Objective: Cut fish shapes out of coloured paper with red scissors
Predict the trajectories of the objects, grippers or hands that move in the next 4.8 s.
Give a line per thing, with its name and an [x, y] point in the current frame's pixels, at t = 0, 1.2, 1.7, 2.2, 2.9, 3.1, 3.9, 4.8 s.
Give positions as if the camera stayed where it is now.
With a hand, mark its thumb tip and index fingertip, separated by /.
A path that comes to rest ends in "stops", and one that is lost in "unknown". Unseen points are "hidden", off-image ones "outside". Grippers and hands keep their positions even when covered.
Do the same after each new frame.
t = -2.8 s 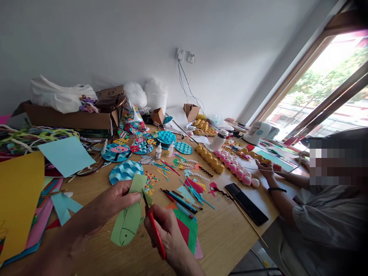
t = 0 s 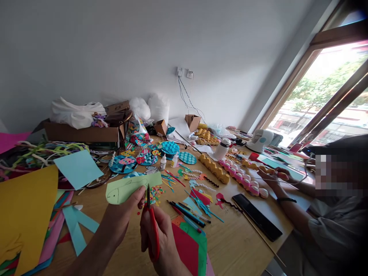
green paper with fish drawing: [132, 186] [135, 189] [136, 190] [137, 189] [138, 186] [139, 186] stops
red scissors: [152, 220] [154, 222] [155, 222] [156, 222] [157, 224] [158, 224] [159, 225] [161, 224]
left hand: [147, 186]/[140, 197] [148, 188]/[144, 190] [148, 188]/[145, 191] [148, 189]/[145, 192] [151, 190]/[148, 196] [150, 191]/[148, 195] [152, 194]/[150, 197] [146, 187]/[146, 188]
right hand: [145, 206]/[143, 227] [146, 210]/[146, 228] [148, 209]/[148, 228] [150, 212]/[150, 230] [148, 213]/[156, 234] [148, 214]/[156, 233] [149, 217]/[158, 232] [152, 220]/[161, 234]

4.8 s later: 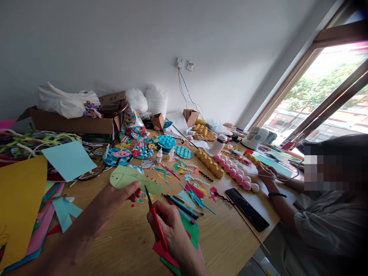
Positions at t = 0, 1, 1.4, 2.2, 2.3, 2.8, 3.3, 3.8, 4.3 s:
green paper with fish drawing: [135, 179] [134, 206] [137, 205] [142, 207] [142, 206] [141, 208] [141, 208] [141, 209] [139, 211]
left hand: [139, 180]/[139, 181] [144, 194]/[140, 197] [145, 189]/[138, 197] [148, 192]/[142, 201] [148, 192]/[142, 201] [147, 191]/[145, 200] [148, 190]/[146, 200] [150, 193]/[145, 202] [148, 193]/[144, 203]

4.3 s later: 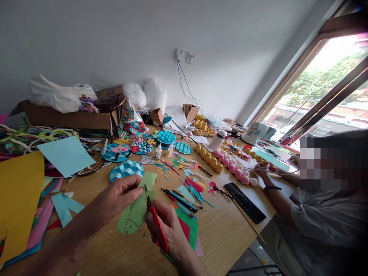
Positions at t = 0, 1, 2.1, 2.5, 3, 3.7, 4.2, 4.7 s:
green paper with fish drawing: [137, 205] [134, 209] [128, 211] [129, 212] [127, 213] [140, 189] [133, 172] [122, 176]
red scissors: [155, 217] [155, 220] [154, 222] [154, 222] [154, 222] [159, 209] [153, 199] [142, 205]
left hand: [147, 188]/[143, 197] [146, 192]/[143, 201] [142, 192]/[138, 201] [143, 192]/[140, 202] [143, 193]/[135, 203] [136, 181]/[139, 184] [144, 178]/[137, 172] [139, 177]/[130, 172]
right hand: [144, 210]/[151, 226] [142, 215]/[151, 229] [141, 219]/[151, 232] [141, 217]/[150, 231] [141, 218]/[153, 231] [150, 201]/[153, 218] [149, 186]/[144, 206] [135, 194]/[133, 215]

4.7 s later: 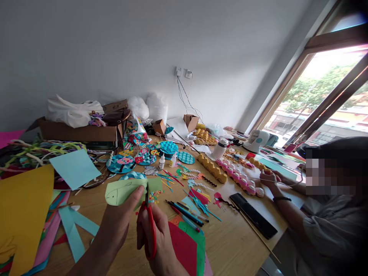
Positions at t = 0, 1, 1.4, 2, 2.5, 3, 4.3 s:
red scissors: [150, 218] [154, 218] [155, 219] [156, 219] [157, 220] [155, 223] [157, 223]
left hand: [146, 189]/[138, 184] [148, 189]/[142, 188] [149, 190]/[141, 186] [152, 190]/[143, 190] [149, 189]/[141, 187] [149, 189]/[144, 188] [149, 189]/[144, 187]
right hand: [144, 206]/[141, 228] [149, 206]/[146, 226] [151, 208]/[148, 227] [150, 207]/[149, 227] [153, 209]/[152, 230] [147, 210]/[149, 231] [152, 214]/[149, 232]

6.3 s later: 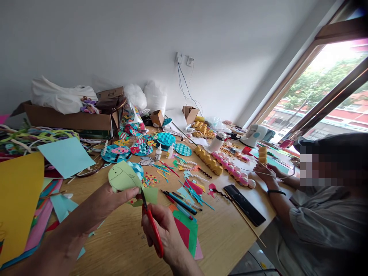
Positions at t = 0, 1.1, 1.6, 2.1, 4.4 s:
red scissors: [151, 220] [151, 219] [153, 222] [168, 235] [157, 224]
left hand: [142, 185]/[142, 181] [136, 185]/[137, 190] [136, 189]/[136, 196] [136, 181]/[133, 187] unknown
right hand: [139, 212]/[147, 230] [139, 214]/[148, 229] [141, 219]/[148, 234] [154, 230]/[163, 248] [145, 218]/[155, 231]

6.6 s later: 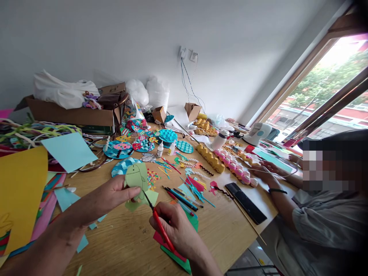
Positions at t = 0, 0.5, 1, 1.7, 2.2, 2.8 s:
right hand: [147, 217]/[158, 228] [147, 217]/[159, 229] [144, 216]/[158, 229] [148, 209]/[147, 223] [144, 208]/[148, 222] [145, 209]/[153, 222]

